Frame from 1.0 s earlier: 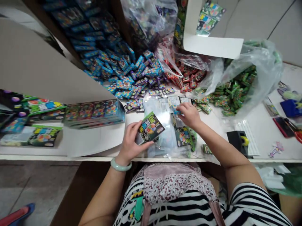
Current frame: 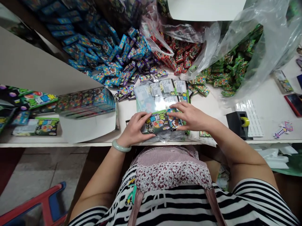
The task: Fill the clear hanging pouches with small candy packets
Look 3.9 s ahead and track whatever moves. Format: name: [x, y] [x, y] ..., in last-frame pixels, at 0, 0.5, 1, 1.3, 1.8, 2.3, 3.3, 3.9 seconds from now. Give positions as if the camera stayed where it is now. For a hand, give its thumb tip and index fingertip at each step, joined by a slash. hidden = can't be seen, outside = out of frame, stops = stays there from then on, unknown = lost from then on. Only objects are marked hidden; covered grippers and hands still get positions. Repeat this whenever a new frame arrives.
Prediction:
black and green printed hanging pouch: [156, 123] [163, 118] [164, 140] [162, 136] [160, 137] [159, 139] [162, 132] [161, 132]
blue candy packets: [173, 120] [172, 108] [162, 124] [162, 121] hidden hidden hidden hidden
left hand: [154, 135]/[153, 113] [165, 130]/[155, 111] [159, 135]/[155, 120] [156, 134]/[152, 120] [153, 123]/[153, 119] [155, 121]/[152, 123] [155, 119]/[152, 117] [159, 118]/[155, 116]
right hand: [176, 127]/[166, 115] [174, 116]/[172, 107] [168, 129]/[164, 126] [169, 126]/[172, 118] [166, 122]/[166, 117] [161, 122]/[167, 122] [213, 117]/[210, 116] [215, 118]/[215, 119]

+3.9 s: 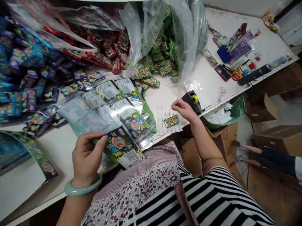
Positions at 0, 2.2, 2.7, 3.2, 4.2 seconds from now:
black and green printed hanging pouch: [121, 147] hidden hidden [130, 137] outside
right hand: [173, 108]/[174, 108] [138, 149]/[140, 131] unknown

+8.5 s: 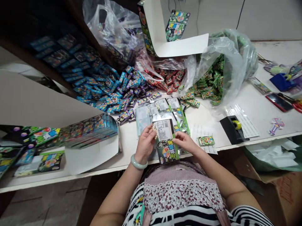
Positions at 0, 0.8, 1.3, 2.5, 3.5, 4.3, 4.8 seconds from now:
black and green printed hanging pouch: [165, 141] [170, 151] [167, 151] [170, 145] [166, 149] [155, 134] [154, 127]
green candy packets: hidden hidden hidden hidden hidden [194, 102] [198, 110]
left hand: [156, 130]/[154, 124] [161, 132]/[160, 128] [164, 132]/[161, 133] [158, 131]/[155, 129] [161, 134]/[161, 136] [142, 127]/[138, 124] [142, 129]/[135, 126]
right hand: [171, 140]/[175, 138] [175, 132]/[177, 130] [171, 133]/[174, 133] [205, 126]/[203, 125] [163, 132]/[166, 133] [192, 104]/[192, 102] [200, 109]/[201, 108]

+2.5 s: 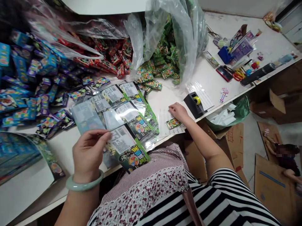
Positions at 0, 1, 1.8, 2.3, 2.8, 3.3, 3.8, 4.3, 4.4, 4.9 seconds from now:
black and green printed hanging pouch: [126, 148] [110, 163] [102, 141] [101, 130] [96, 133] [87, 138] [87, 138] [117, 131] [114, 130] [112, 137]
green candy packets: hidden hidden [153, 85] [161, 94] [159, 95] [113, 127] [130, 136] [149, 120] [150, 122] [143, 126]
left hand: [110, 134]/[104, 133] [109, 138]/[112, 140] [77, 137]/[71, 134] [83, 138]/[70, 138] unknown
right hand: [170, 110]/[169, 109] [115, 134]/[120, 134] [151, 88]/[152, 86] [163, 93]/[164, 92] [163, 91]/[162, 98] [124, 136]/[122, 122] [132, 145]/[110, 129] [149, 127]/[142, 111] [149, 131]/[138, 115] [145, 135]/[128, 123]

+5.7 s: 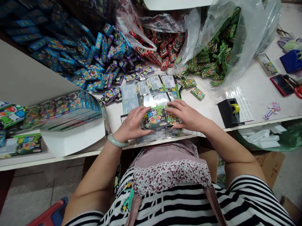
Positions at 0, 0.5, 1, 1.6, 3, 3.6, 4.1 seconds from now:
black and green printed hanging pouch: [151, 119] [152, 119] [154, 120] [143, 112] [133, 115] [141, 121] [139, 121]
red candy packets: hidden hidden hidden hidden [167, 105] [165, 115] [166, 119]
left hand: [153, 130]/[151, 108] [154, 130]/[152, 109] [156, 132]/[155, 110] [149, 123]/[141, 103] [141, 127]/[132, 106] [147, 131]/[141, 109] [146, 132]/[141, 110]
right hand: [171, 127]/[163, 110] [171, 126]/[165, 109] [168, 130]/[162, 109] [163, 91]/[162, 88] [170, 108]/[167, 97] [170, 121]/[158, 112] [171, 125]/[159, 117]

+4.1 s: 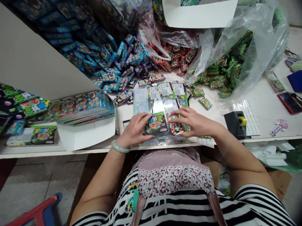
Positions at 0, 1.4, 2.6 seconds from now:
black and green printed hanging pouch: [153, 124] [129, 130] [151, 120]
purple candy packets: hidden [122, 97] [172, 116]
left hand: [155, 135]/[153, 113] [136, 146]/[123, 119] [154, 131]/[150, 109]
right hand: [180, 131]/[169, 122] [123, 94]/[126, 91] [177, 121]/[167, 109]

